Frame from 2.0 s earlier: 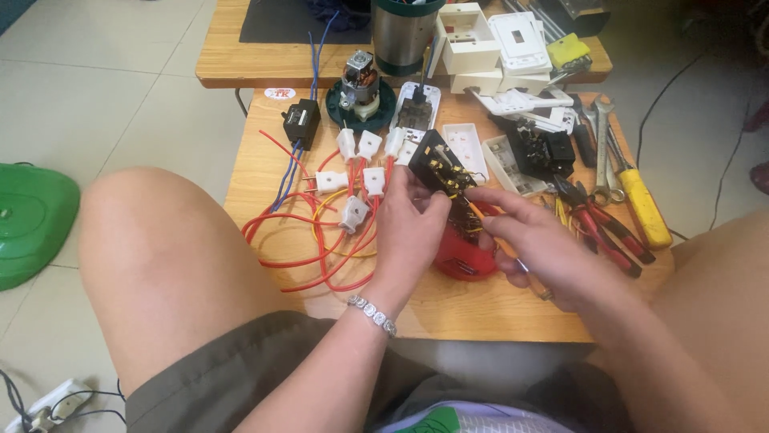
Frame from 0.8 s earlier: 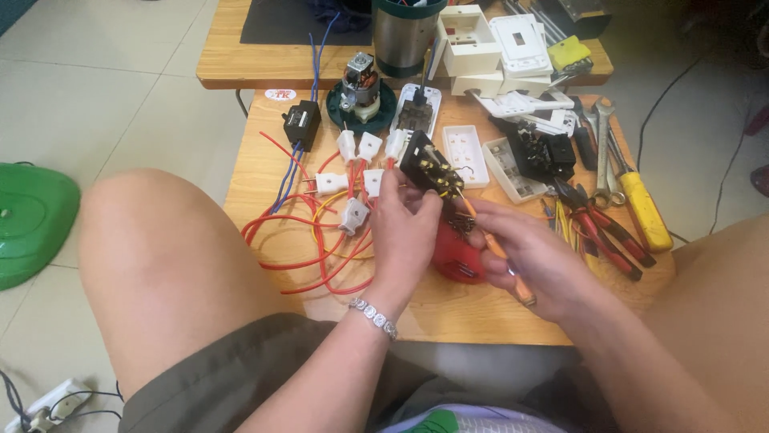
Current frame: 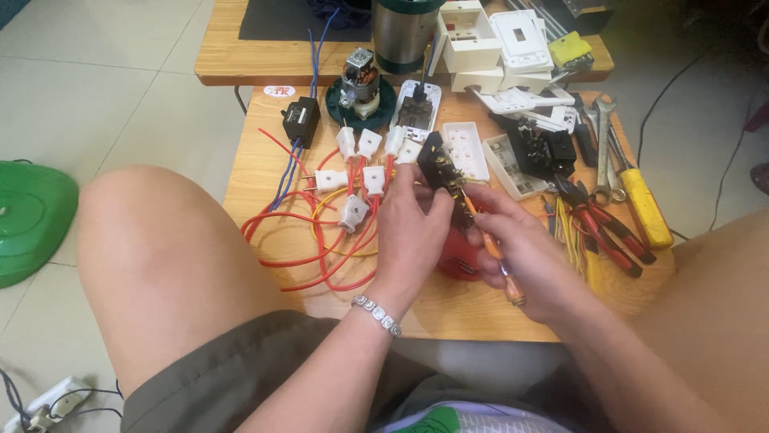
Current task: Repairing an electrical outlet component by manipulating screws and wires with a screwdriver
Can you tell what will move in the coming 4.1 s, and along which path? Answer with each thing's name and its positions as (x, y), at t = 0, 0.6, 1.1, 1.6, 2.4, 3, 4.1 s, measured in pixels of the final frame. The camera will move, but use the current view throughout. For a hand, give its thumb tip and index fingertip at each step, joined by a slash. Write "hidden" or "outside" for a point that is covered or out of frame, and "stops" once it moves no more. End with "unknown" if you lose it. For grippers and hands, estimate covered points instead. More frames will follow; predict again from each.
black outlet board with brass contacts: (441, 171) (423, 166) (442, 169) (442, 171) (441, 168) (444, 168) (456, 180)
orange-handled screwdriver: (491, 244) (492, 242) (492, 214) (493, 210) (501, 209) (518, 206) (519, 236)
left hand: (445, 193)/(432, 186) (421, 183)/(414, 179) (444, 193)/(433, 187) (445, 193)/(432, 187) (441, 188)/(430, 182) (444, 190)/(433, 183) (451, 200)/(440, 187)
right hand: (481, 218)/(466, 187) (481, 206)/(465, 182) (458, 223)/(467, 207) (469, 214)/(472, 231) (468, 220)/(476, 212) (475, 202)/(489, 202) (502, 194)/(486, 202)

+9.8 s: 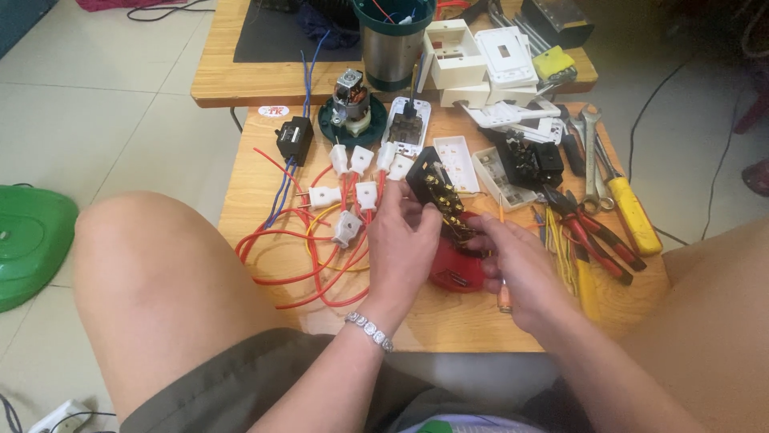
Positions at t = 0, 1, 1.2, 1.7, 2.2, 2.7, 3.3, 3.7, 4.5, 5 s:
black outlet board with brass contacts: (437, 190) (438, 190) (439, 189) (436, 190) (435, 194) (448, 202) (431, 197) stops
left hand: (433, 204)/(423, 195) (436, 205)/(426, 195) (437, 205)/(429, 195) (434, 206)/(424, 197) (415, 197)/(415, 190) (426, 190)/(428, 193) (408, 189)/(407, 191) stops
right hand: (484, 215)/(469, 223) (482, 215)/(469, 222) (482, 213)/(468, 221) (483, 216)/(471, 221) (487, 214)/(480, 213) (464, 233)/(465, 218) (473, 228)/(469, 230) stops

